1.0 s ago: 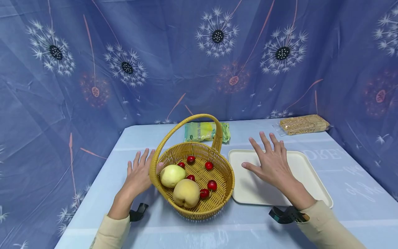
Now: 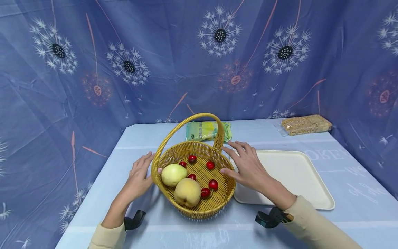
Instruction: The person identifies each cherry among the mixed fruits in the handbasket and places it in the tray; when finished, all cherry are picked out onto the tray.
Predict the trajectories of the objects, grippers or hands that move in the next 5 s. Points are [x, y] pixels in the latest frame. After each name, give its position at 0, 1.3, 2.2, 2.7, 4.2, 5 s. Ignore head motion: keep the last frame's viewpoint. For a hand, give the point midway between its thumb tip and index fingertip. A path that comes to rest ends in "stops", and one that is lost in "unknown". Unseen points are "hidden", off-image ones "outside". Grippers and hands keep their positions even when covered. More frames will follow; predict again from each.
red cherry: [205, 193] [205, 193] [205, 193] [204, 195] [214, 178] [238, 159]
left hand: [158, 163] [161, 174] stops
right hand: [222, 160] [208, 174] [202, 193] [205, 198] [213, 182] [239, 161]

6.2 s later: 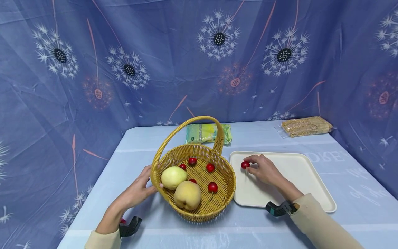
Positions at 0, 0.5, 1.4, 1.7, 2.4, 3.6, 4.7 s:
right hand: [247, 166] [245, 168] [244, 164] [239, 162] [219, 168] [206, 188] [210, 192]

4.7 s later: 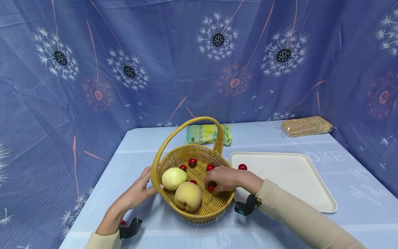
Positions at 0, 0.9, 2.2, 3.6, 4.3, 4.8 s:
red cherry: [211, 187] [216, 171] [252, 166] stops
right hand: [211, 193] [214, 176] [251, 167] [250, 163] [219, 163] [200, 162]

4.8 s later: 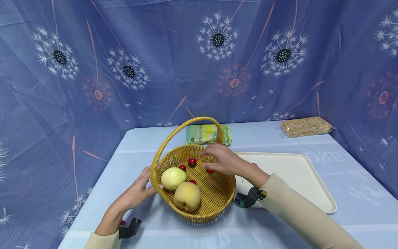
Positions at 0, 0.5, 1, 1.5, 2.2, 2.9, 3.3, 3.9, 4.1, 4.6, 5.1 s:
red cherry: [192, 183] [192, 183] [192, 183] [192, 183] [192, 181] [193, 177] [194, 167] [222, 160] [234, 159] [251, 168] [255, 174]
right hand: [200, 162] [192, 163] [189, 170] [191, 181] [191, 184] [191, 180] [192, 169] [222, 163] [234, 161] [252, 170] [257, 176]

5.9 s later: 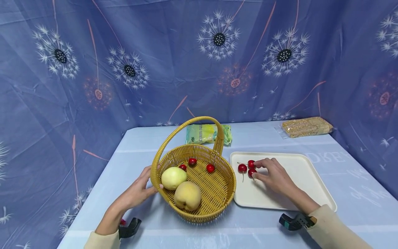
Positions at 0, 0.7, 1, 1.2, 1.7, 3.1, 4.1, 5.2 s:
dark red cherry: [182, 167] [182, 167] [182, 167] [182, 167] [182, 167] hidden [187, 162] [215, 157]
right hand: [255, 171] [223, 162] [208, 162] [200, 160] [184, 161] [182, 173] [184, 166] [212, 160]

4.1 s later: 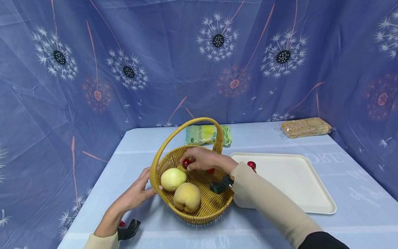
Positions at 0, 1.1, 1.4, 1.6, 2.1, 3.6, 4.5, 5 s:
dark red cherry: [187, 163] [214, 159] [229, 160] [238, 162] [259, 167] stops
right hand: [183, 168] [211, 161] [227, 162] [236, 164] [259, 169] [257, 166] [222, 164] [208, 164]

